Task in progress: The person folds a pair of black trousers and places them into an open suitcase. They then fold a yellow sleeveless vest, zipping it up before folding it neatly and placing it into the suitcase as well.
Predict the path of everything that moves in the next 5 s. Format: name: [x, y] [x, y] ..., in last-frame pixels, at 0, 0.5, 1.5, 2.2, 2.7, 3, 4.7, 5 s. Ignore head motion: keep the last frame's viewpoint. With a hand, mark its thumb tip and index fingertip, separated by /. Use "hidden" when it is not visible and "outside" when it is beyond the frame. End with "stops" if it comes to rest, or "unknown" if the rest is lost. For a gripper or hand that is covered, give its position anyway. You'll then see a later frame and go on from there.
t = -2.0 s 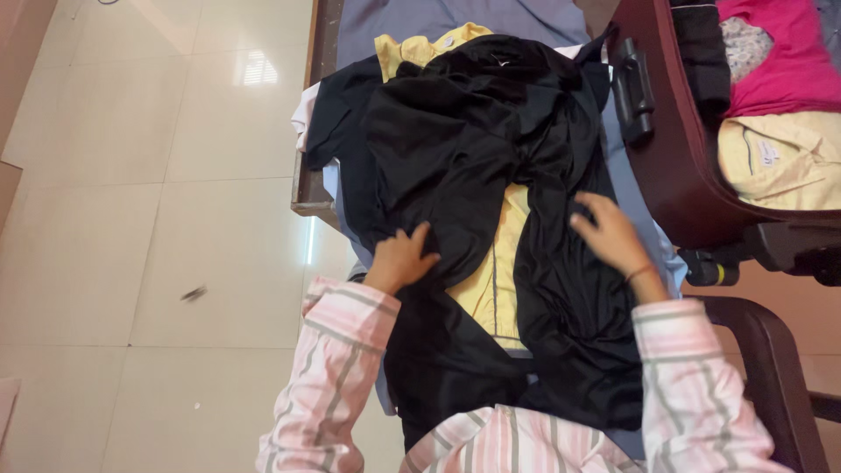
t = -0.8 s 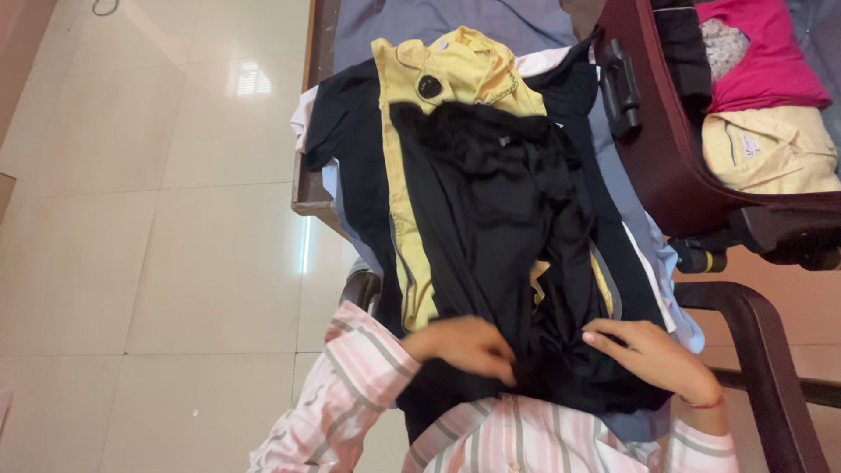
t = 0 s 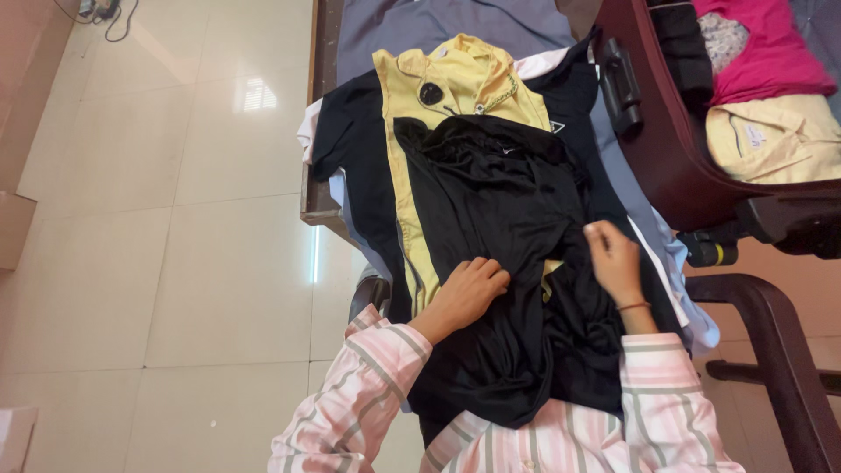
black trousers: [515, 256] [527, 269] [509, 287] [501, 277] [502, 282] [509, 289] [501, 173] [492, 151]
left hand: [504, 291]/[503, 283] [493, 365]/[493, 350] [419, 191]/[412, 163] [397, 149]/[387, 145] [408, 174]/[402, 161] [402, 194]/[390, 183] outside/[366, 4] [428, 13]/outside
right hand: [589, 229]/[590, 232] [651, 252]/[662, 238] [567, 200]/[572, 188] [596, 190]/[597, 187] [573, 212]/[581, 195] [598, 192]/[608, 191] [565, 15]/[554, 21] [556, 50]/outside

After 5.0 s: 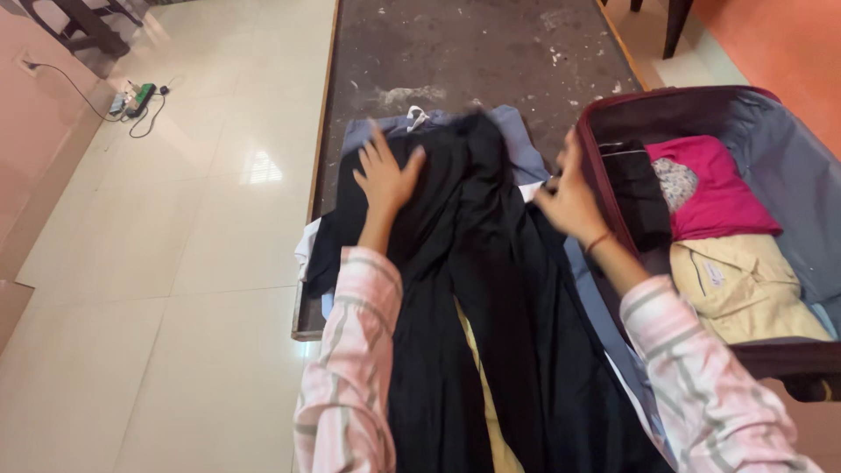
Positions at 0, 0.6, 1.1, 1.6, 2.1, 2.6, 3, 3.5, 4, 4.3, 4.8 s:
black trousers: [480, 282] [489, 315] [489, 315] [489, 315] [499, 336] [498, 343] [495, 341] [501, 346] [500, 347] [504, 348] [499, 332]
left hand: [423, 156]/[371, 129] [464, 428]/[450, 377] outside/[442, 458] outside/[398, 437] [415, 467]/[386, 442] outside/[397, 452] outside/[403, 456] outside outside outside/[406, 462] outside/[445, 455]
right hand: [537, 192]/[577, 136] [530, 371]/[535, 334] [544, 419]/[546, 391] [544, 423]/[544, 395] [495, 465]/[509, 427] outside/[494, 460] [549, 455]/[548, 424] outside/[472, 468] outside outside [552, 426]/[545, 399]

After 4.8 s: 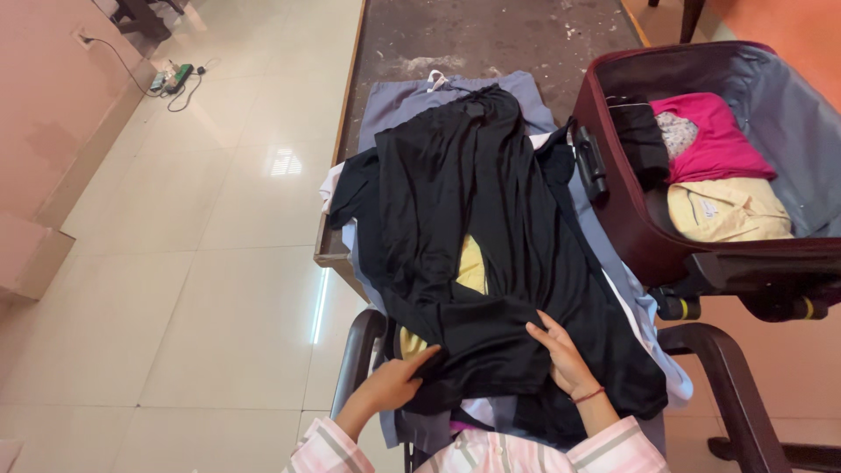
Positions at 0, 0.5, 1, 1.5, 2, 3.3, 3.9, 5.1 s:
black trousers: [491, 256] [487, 257] [485, 255] [493, 256] [491, 256] [469, 234] [471, 231] [446, 237]
left hand: [416, 383]/[436, 345] [421, 391]/[407, 381] [358, 309]/[371, 314] [417, 343]/[416, 336] [448, 392]/[445, 388] [483, 390]/[491, 366] [475, 399]/[479, 354] [479, 391]/[465, 379]
right hand: [532, 326]/[528, 310] [528, 328]/[528, 300] [518, 332]/[518, 296] [624, 343]/[640, 316] [641, 365]/[665, 359] [495, 392]/[502, 372] [481, 403]/[480, 385] [472, 414]/[482, 405]

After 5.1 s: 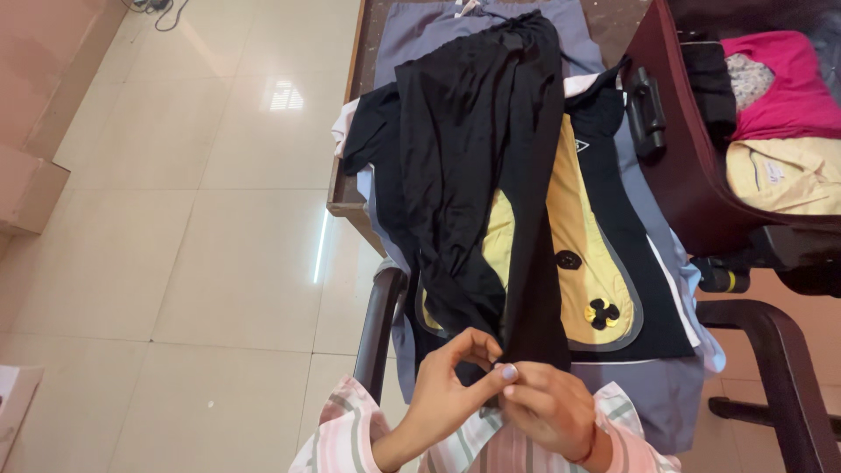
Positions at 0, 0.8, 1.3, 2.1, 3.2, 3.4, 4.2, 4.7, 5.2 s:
black trousers: [480, 197] [479, 190] [471, 200] [472, 195] [474, 202] [473, 202] [482, 206] [477, 205] [449, 213]
left hand: [511, 368]/[493, 352] [490, 360]/[487, 338] [492, 430]/[505, 427] [489, 458]/[486, 449] [477, 467]/[476, 463] [477, 467]/[473, 460] [468, 451]/[468, 451] [445, 465]/[443, 461] outside
right hand: [501, 389]/[514, 383] [481, 370]/[499, 360] [496, 353]/[464, 311] [545, 136]/[546, 124] [517, 162]/[524, 158] [534, 158]/[539, 148] [564, 180]/[571, 177] [566, 187]/[551, 178] [439, 170]/[437, 165]

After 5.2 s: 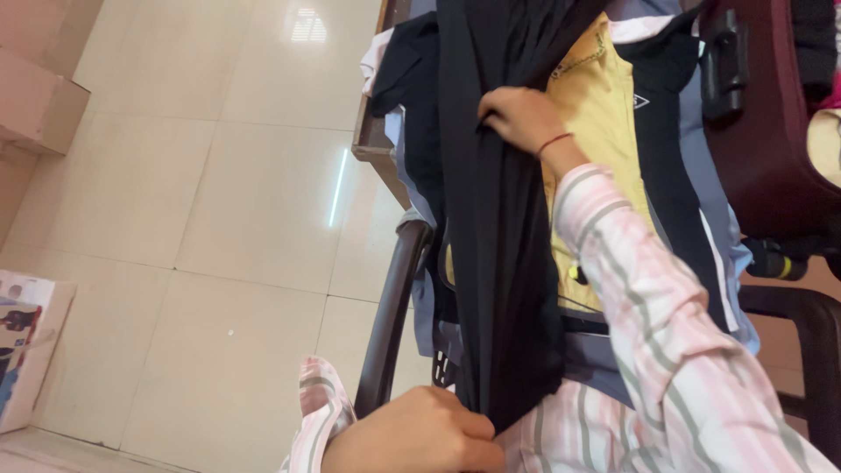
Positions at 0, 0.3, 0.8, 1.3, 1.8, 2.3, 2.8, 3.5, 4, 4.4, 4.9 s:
black trousers: [502, 171] [487, 186] [513, 183] [646, 147] [625, 149] [631, 131] [574, 165] [564, 169] [551, 201] [548, 226] [532, 223]
left hand: outside/[459, 465] [463, 466]/[455, 453] [393, 362]/[414, 345] [386, 0]/outside [415, 62]/[430, 61] [354, 49]/[368, 39] [450, 152]/[444, 153] [558, 252]/[564, 239] [527, 273]/[522, 272] [498, 278]/[488, 281] [490, 279]/[480, 283]
right hand: [486, 119]/[484, 113] [448, 146]/[428, 150] [595, 73]/[577, 64] outside [827, 177]/[828, 175] [729, 222]/[718, 220] [573, 265]/[578, 259] [593, 257]/[591, 253] [570, 289]/[577, 278] [495, 327]/[520, 334] [688, 165]/[701, 156]

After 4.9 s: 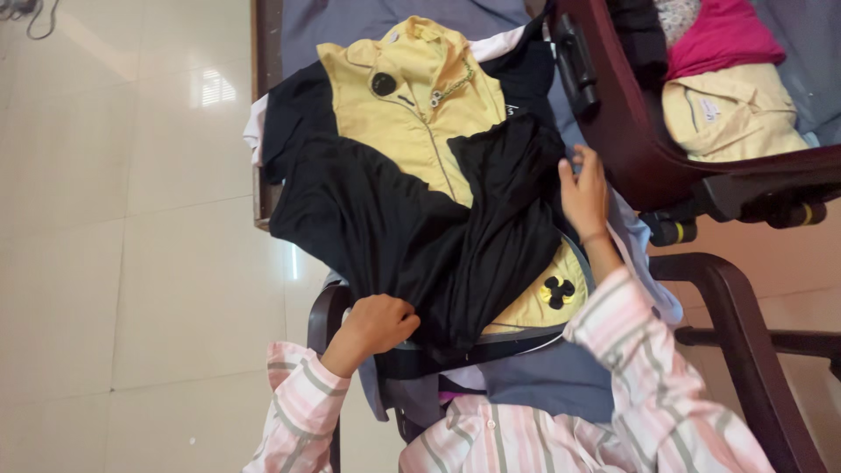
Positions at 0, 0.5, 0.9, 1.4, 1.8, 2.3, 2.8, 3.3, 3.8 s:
black trousers: [440, 250] [440, 249] [435, 249] [431, 248] [431, 246] [439, 252] [513, 190] [514, 215] [437, 245]
left hand: [414, 316]/[408, 321] [417, 323]/[412, 327] [419, 330]/[414, 333] [423, 330]/[416, 334] [422, 330]/[417, 333] [407, 294]/[404, 292] [221, 93]/[228, 92] [279, 154]/[283, 149] [295, 226]/[290, 215]
right hand: [563, 160]/[572, 149] [554, 129]/[566, 137] [486, 125]/[475, 121] [464, 158]/[458, 137] [475, 172]/[470, 157] [551, 216]/[554, 200] [750, 207]/[758, 210] [701, 210]/[708, 205] [536, 271]/[541, 259]

